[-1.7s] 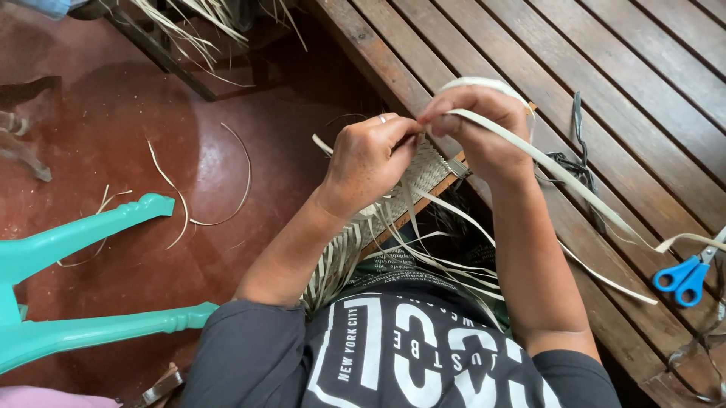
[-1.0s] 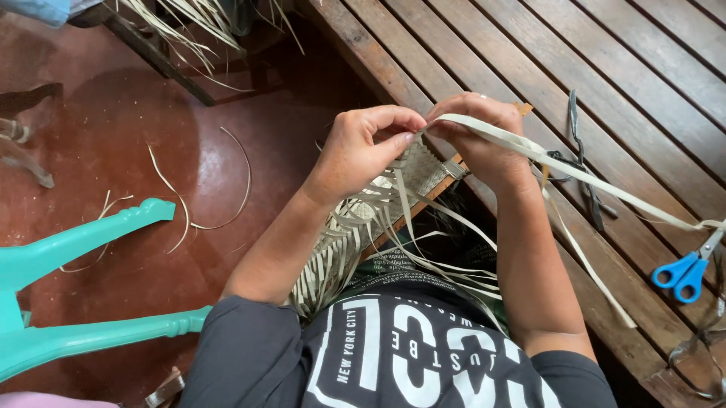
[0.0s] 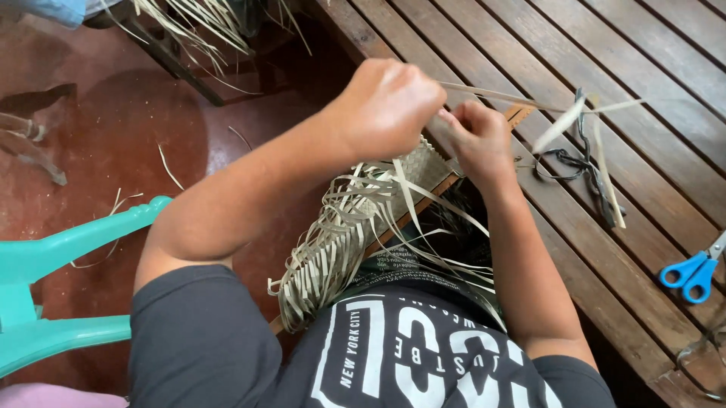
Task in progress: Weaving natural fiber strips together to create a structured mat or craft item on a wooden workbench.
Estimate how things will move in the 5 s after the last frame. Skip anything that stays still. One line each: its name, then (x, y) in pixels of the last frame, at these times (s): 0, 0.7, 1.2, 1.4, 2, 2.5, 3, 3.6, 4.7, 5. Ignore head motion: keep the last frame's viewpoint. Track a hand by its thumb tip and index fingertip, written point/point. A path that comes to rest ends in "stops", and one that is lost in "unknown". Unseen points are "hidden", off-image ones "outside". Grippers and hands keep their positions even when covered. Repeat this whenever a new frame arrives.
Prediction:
left hand: (410, 117)/(417, 118) (399, 114)/(413, 114) (404, 130)/(411, 130) (406, 137)/(418, 137) (430, 148)/(428, 147) (422, 131)/(419, 132) (409, 159)/(424, 124) (425, 161)/(432, 132) (430, 153)/(434, 137) (425, 144)/(438, 134)
right hand: (437, 113)/(453, 134) (392, 164)/(398, 155) (450, 163)/(463, 155) (460, 140)/(473, 151) (461, 112)/(446, 122) (445, 135)/(442, 142) (424, 157)/(441, 143) (431, 147)/(456, 143) (453, 112)/(452, 118) (451, 109)/(448, 121)

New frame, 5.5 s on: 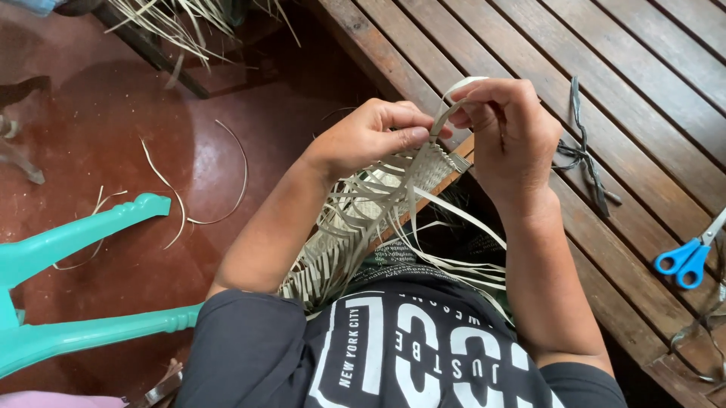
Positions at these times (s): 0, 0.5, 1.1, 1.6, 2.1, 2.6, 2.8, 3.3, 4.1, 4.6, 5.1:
left hand: (430, 134)/(446, 128) (435, 138)/(437, 133) (435, 144)/(439, 135) (432, 140)/(417, 141) (431, 142)/(428, 128) (433, 140)/(438, 139) (430, 133)/(418, 143) (431, 136)/(421, 133) (432, 140)/(415, 117) (426, 119)/(413, 119) (421, 106)/(415, 123)
right hand: (465, 95)/(468, 101) (458, 98)/(463, 104) (457, 94)/(465, 103) (448, 109)/(463, 122) (436, 165)/(422, 167) (446, 107)/(452, 111) (444, 109)/(459, 106) (546, 53)/(526, 49) (434, 135)/(433, 117) (404, 129)/(418, 114) (406, 131)/(417, 132)

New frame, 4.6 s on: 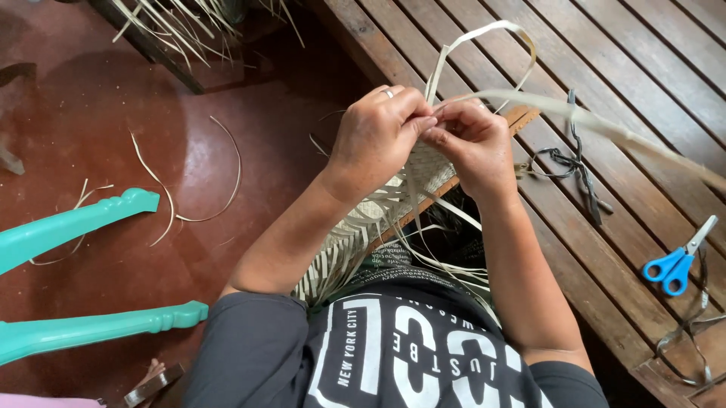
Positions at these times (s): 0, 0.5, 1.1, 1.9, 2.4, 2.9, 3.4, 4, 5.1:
woven palm-strip mat on a wooden clamp stick: (377, 211) (375, 208) (378, 208) (393, 205) (379, 210) (371, 209) (361, 217) (369, 216) (366, 207)
left hand: (436, 120)/(424, 119) (432, 107)/(425, 123) (450, 121)/(437, 136) (407, 339)/(386, 342) (289, 115)/(289, 103) (368, 115)/(355, 103) (418, 128)/(414, 127) (407, 142)/(404, 135) (382, 129)/(383, 134)
right hand: (412, 130)/(426, 115) (413, 132)/(424, 133) (418, 131)/(432, 132) (567, 116)/(560, 128) (497, 145)/(489, 159) (441, 147)/(437, 141) (428, 152)/(431, 139) (429, 129)/(435, 134) (407, 125)/(411, 117)

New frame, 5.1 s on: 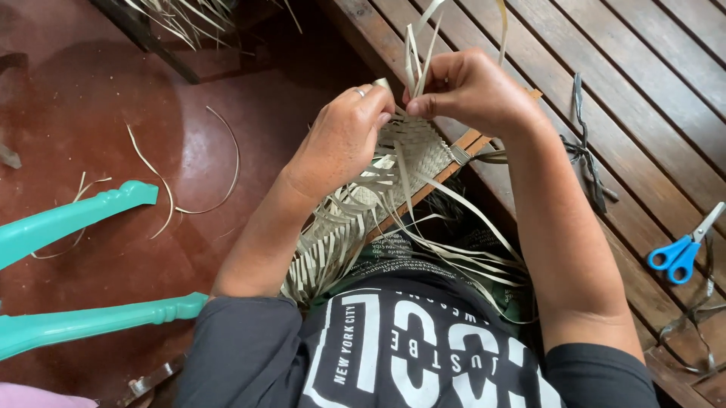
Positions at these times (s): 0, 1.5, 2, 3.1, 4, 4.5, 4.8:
left hand: (381, 116)/(382, 121) (390, 130)/(394, 111) (381, 132)/(396, 115) (386, 146)/(408, 88) (379, 138)/(401, 116) (383, 134)/(409, 104) (389, 132)/(411, 96)
right hand: (407, 111)/(411, 103) (407, 126)/(410, 117) (406, 124)/(407, 115) (408, 127)/(414, 125) (413, 133)/(419, 129) (424, 143)/(425, 140) (419, 152)/(419, 140)

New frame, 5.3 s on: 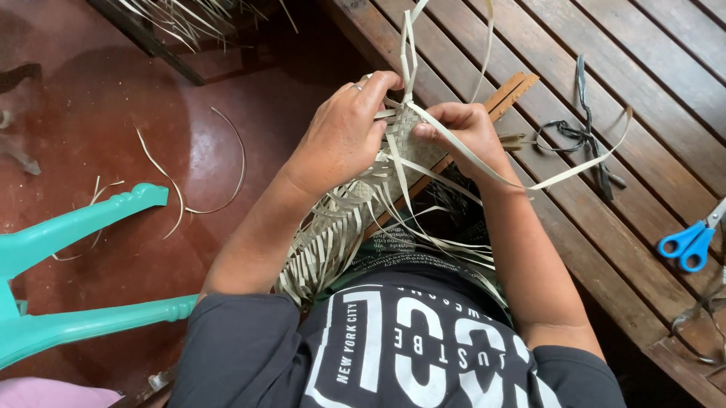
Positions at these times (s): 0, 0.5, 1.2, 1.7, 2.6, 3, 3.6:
woven palm-strip mat on a wooden clamp stick: (357, 196) (356, 197) (357, 195) (355, 193) (345, 216) (349, 217) (350, 211)
left hand: (372, 124)/(397, 92) (374, 125)/(388, 104) (371, 125)/(394, 91) (376, 125)/(386, 88) (365, 170)/(370, 156) (378, 173)/(392, 156) (352, 171)/(349, 97)
right hand: (413, 131)/(415, 130) (419, 129)/(418, 128) (449, 150)/(435, 127) (475, 144)/(478, 124) (426, 188)/(429, 175) (386, 210)/(393, 204) (449, 229)/(448, 197)

